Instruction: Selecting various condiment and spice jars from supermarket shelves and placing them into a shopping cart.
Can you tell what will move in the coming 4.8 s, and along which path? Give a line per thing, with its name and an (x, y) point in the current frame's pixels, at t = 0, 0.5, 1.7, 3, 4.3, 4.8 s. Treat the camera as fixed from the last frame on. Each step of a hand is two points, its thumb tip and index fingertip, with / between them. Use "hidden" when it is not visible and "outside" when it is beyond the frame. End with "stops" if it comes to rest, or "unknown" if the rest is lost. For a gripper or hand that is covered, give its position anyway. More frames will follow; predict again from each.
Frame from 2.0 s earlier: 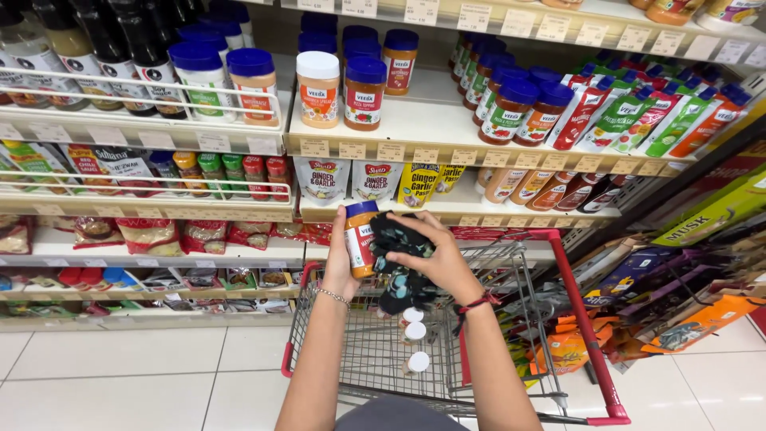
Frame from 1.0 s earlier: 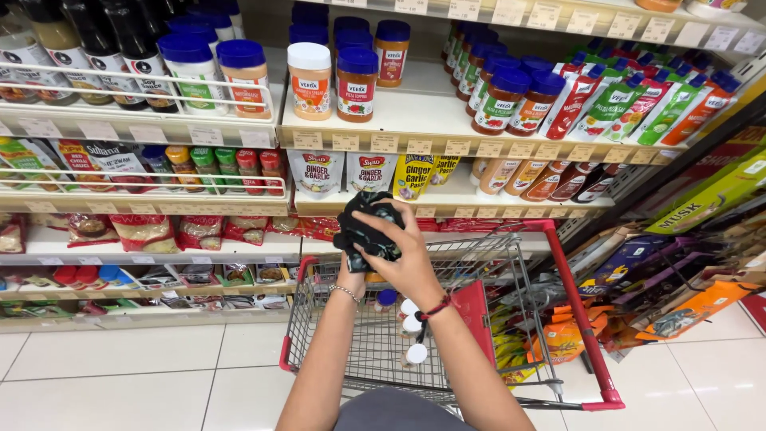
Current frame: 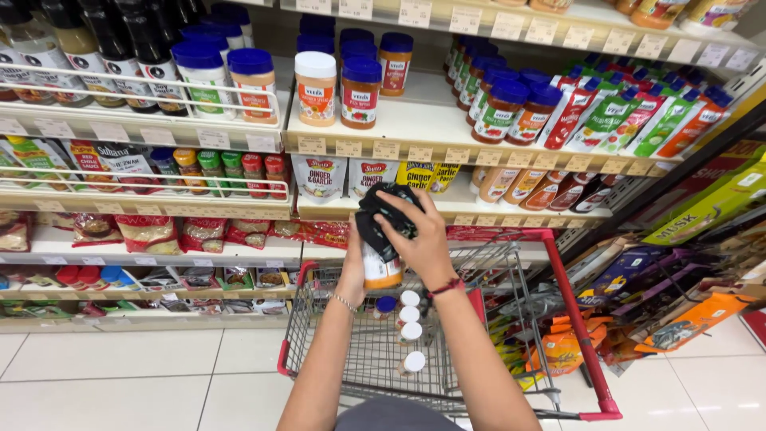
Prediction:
dark patterned cloth: (385, 218) (396, 229) (422, 133) (418, 120) (403, 306) (404, 299)
blue-lidded orange mayonnaise jar: (381, 263) (376, 252) (405, 86) (399, 85) stops
left hand: (346, 224)/(378, 223) (397, 262)/(383, 230) (406, 155)/(394, 128) (398, 159)/(390, 133) (381, 303)/(378, 290) (393, 290)/(389, 276)
right hand: (380, 220)/(381, 194) (379, 229)/(375, 208) (407, 103)/(423, 82) (400, 120)/(417, 95) (400, 309)/(407, 281) (400, 305)/(404, 274)

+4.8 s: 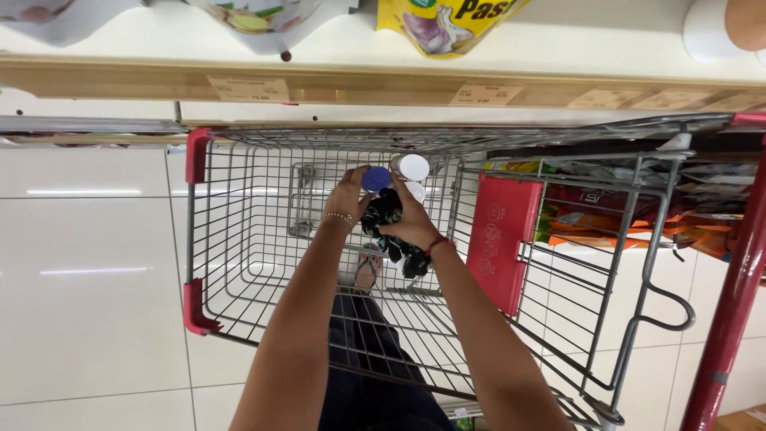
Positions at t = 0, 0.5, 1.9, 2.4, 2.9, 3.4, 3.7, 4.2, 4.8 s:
dark patterned cloth: (387, 221) (394, 294) hidden hidden hidden outside outside hidden hidden
blue-lidded orange mayonnaise jar: (375, 181) (349, 239) (305, 243) (280, 275) (239, 226) (249, 293) (208, 266) (214, 296) (221, 314)
left hand: (370, 197)/(365, 169) (311, 242)/(317, 222) outside outside outside/(144, 403) outside outside/(43, 407) outside outside/(168, 393)
right hand: (379, 234)/(391, 173) (383, 306)/(410, 264) unknown

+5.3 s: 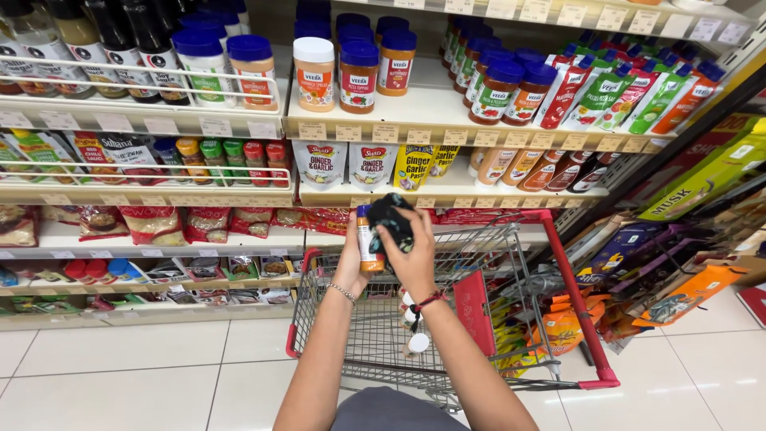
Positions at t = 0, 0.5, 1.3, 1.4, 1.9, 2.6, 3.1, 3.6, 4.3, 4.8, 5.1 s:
dark patterned cloth: (391, 224) (416, 212) (415, 217) (422, 194) (428, 118) (415, 114) (426, 130) (430, 141) (414, 107) stops
blue-lidded orange mayonnaise jar: (369, 239) (377, 230) (385, 171) (402, 149) (413, 84) (394, 79) (386, 77) stops
left hand: (350, 216)/(379, 218) (396, 237)/(387, 225) (402, 178)/(376, 162) (417, 159)/(392, 138) (399, 152)/(377, 112) (387, 146)/(375, 113) (390, 138)/(387, 98) (393, 137)/(384, 94) (393, 133)/(372, 90) stops
right hand: (379, 229)/(394, 211) (406, 207)/(416, 190) (395, 205)/(407, 163) (401, 181)/(415, 147) (408, 104)/(431, 82) (392, 103)/(410, 86) (410, 122)/(419, 107) (414, 137)/(409, 99) (409, 84)/(410, 56) (407, 83)/(404, 62) (408, 85)/(406, 71)

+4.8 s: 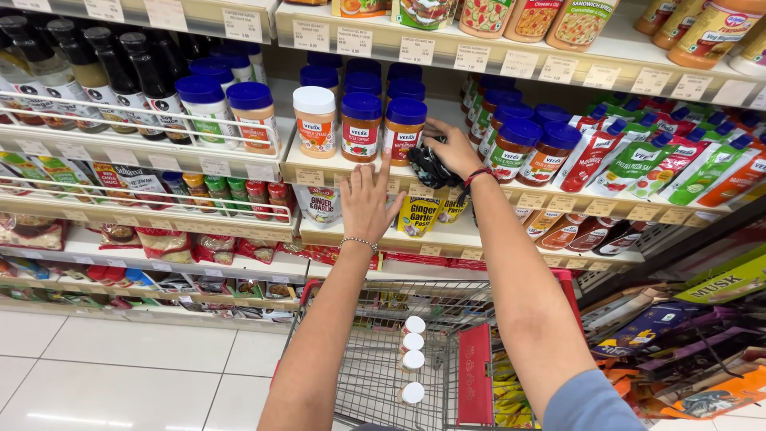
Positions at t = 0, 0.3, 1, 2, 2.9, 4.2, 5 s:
dark patterned cloth: (431, 165) (427, 168) (431, 173) (428, 309) (453, 397) (411, 310) (446, 294)
white-lidded sandwich spread jar: (412, 394) (412, 394) (412, 394) (412, 394) (419, 374) (398, 290) (416, 298)
left hand: (403, 192)/(384, 150) (403, 194)/(385, 151) (400, 195)/(395, 153) (402, 324)/(393, 285) (414, 395)/(412, 368) (367, 282)/(400, 281) (432, 315)/(421, 281)
right hand: (426, 141)/(426, 117) (424, 146)/(425, 130) (415, 154)/(421, 137) (423, 294)/(428, 290) (425, 383)/(421, 361) (399, 331)/(402, 313) (430, 288)/(434, 271)

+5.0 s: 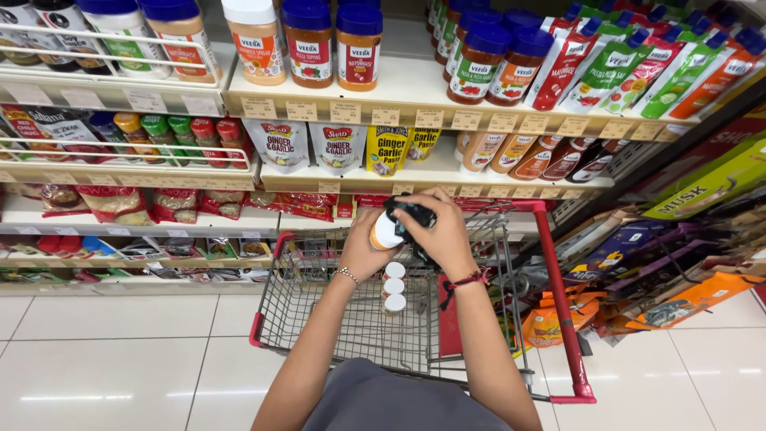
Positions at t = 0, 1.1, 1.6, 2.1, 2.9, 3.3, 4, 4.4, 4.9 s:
dark patterned cloth: (413, 221) (413, 202) (390, 219) (404, 232) (408, 128) (405, 126) (406, 116) (394, 151) (384, 154)
white-lidded sandwich spread jar: (385, 232) (376, 205) (358, 203) (361, 215) (402, 58) (406, 53) (413, 42) (416, 51) (415, 38)
left hand: (402, 247)/(389, 214) (352, 175)/(382, 182) (321, 175)/(362, 175) (334, 178)/(377, 179) (389, 94)/(375, 46) (384, 104)/(388, 64) (369, 43)/(375, 1) (424, 154)/(394, 97) (392, 155)/(384, 129)
right hand: (396, 217)/(400, 198) (398, 187)/(406, 171) (377, 210)/(381, 194) (405, 195)/(404, 211) (402, 86)/(423, 69) (404, 82)/(426, 62) (409, 70)/(435, 60) (421, 86)/(402, 103) (399, 60)/(438, 30)

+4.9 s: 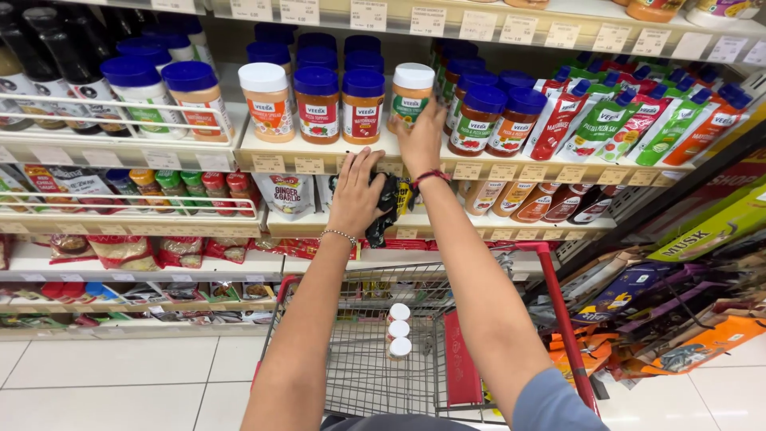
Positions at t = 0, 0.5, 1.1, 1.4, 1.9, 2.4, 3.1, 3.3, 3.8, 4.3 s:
dark patterned cloth: (382, 206) (382, 203) (381, 200) (383, 199) (383, 201) (379, 321) (405, 350) (405, 349) (406, 367) (398, 352)
white-lidded sandwich spread jar: (409, 98) (403, 77) (398, 71) (400, 70) (407, 72) stops
white-lidded sandwich spread jar: (399, 350) (399, 350) (399, 350) (399, 350) (399, 350) (399, 350) (399, 350) (404, 342) (398, 360) (366, 345)
left hand: (389, 206)/(381, 183) (385, 200)/(377, 178) (383, 195)/(375, 180) (381, 197)/(376, 181) (381, 206)/(372, 180) (368, 305)/(371, 308) (391, 357)/(393, 327) (389, 347)/(394, 323) (391, 363)/(387, 343) (374, 340)/(381, 340)
right hand: (395, 118)/(430, 90) (393, 100)/(417, 76) (386, 89)/(418, 73) (389, 104)/(422, 74) (391, 140)/(417, 103) (377, 344)/(381, 295) (410, 365)/(415, 326) (403, 361)/(414, 324) (406, 368)/(409, 344) (402, 346)/(405, 327)

